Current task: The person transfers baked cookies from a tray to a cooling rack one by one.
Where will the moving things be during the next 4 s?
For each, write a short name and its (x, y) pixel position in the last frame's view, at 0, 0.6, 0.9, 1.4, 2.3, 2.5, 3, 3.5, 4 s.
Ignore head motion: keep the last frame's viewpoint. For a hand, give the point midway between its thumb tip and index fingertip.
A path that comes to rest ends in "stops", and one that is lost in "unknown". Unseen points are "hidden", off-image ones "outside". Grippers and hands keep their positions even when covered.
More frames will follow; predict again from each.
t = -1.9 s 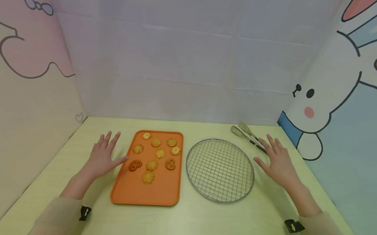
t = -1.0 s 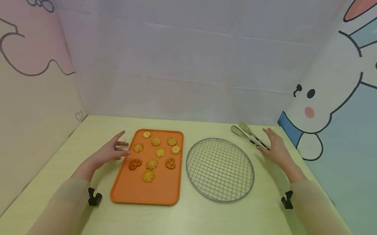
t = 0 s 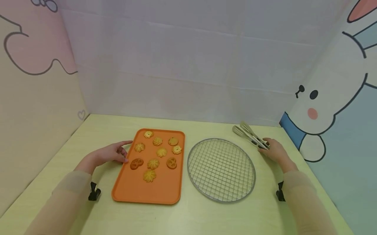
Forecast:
metal tongs: (252, 136) (250, 136) (248, 135) (249, 129) (234, 126) (228, 128) (211, 139) (196, 152) (193, 159)
right hand: (260, 143) (259, 143) (256, 142) (257, 136) (242, 133) (237, 134) (219, 144) (204, 156) (198, 161)

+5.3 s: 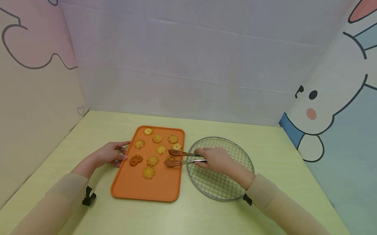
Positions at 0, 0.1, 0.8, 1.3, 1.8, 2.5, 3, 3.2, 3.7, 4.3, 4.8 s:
metal tongs: (190, 158) (190, 158) (193, 154) (202, 146) (214, 143) (224, 142) stops
brown pretzel-shaped cookie: (170, 160) (170, 160) (173, 154) (181, 145) (193, 141) (205, 140) (207, 141) (207, 142) stops
right hand: (194, 159) (194, 159) (198, 156) (209, 149) (221, 147) (232, 146) stops

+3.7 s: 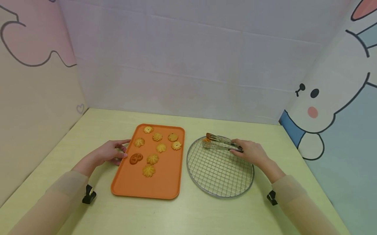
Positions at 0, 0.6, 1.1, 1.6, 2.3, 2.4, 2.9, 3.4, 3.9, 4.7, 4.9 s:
metal tongs: (224, 144) (225, 143) (224, 141) (219, 139) (205, 143) (202, 144) (186, 153) (173, 162) (171, 169) (168, 169) (166, 169)
right hand: (230, 147) (231, 147) (231, 145) (227, 143) (213, 146) (210, 147) (194, 156) (182, 164) (178, 172) (174, 172) (173, 172)

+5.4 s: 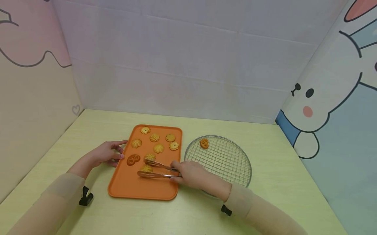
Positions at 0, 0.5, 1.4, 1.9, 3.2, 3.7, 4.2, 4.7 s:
metal tongs: (163, 171) (163, 171) (169, 168) (172, 169) (200, 156) (209, 155) (211, 157) (211, 158)
golden flower-shaped cookie: (147, 170) (146, 168) (152, 167) (156, 168) (181, 153) (191, 152) (194, 153) (195, 156)
right hand: (170, 176) (171, 175) (175, 171) (179, 172) (208, 160) (216, 160) (218, 161) (217, 162)

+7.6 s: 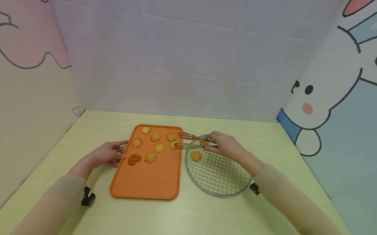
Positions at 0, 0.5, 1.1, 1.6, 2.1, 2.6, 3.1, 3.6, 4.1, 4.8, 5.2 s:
metal tongs: (197, 142) (191, 142) (188, 143) (188, 142) (187, 143) (187, 143) (189, 141) (193, 140) (203, 133) (221, 129) (229, 130)
pale scalloped ring cookie: (174, 146) (174, 146) (174, 146) (174, 144) (173, 144) (173, 145) (174, 142) (177, 141) (186, 132) (203, 126) (212, 126)
right hand: (203, 144) (198, 144) (194, 144) (194, 144) (193, 145) (193, 145) (195, 145) (200, 143) (211, 137) (229, 135) (237, 137)

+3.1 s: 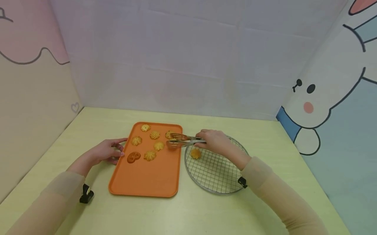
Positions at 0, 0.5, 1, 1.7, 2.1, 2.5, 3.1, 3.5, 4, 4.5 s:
metal tongs: (188, 140) (192, 138) (202, 132) (220, 128) (228, 129) (233, 131) (231, 139) stops
pale scalloped ring cookie: (173, 140) (176, 139) (185, 130) (202, 125) (211, 125) (216, 126) (216, 135) (215, 137) (215, 138) (214, 141)
right hand: (194, 143) (199, 141) (209, 136) (228, 134) (236, 136) (240, 138) (238, 144) (237, 145) (237, 145) (238, 143)

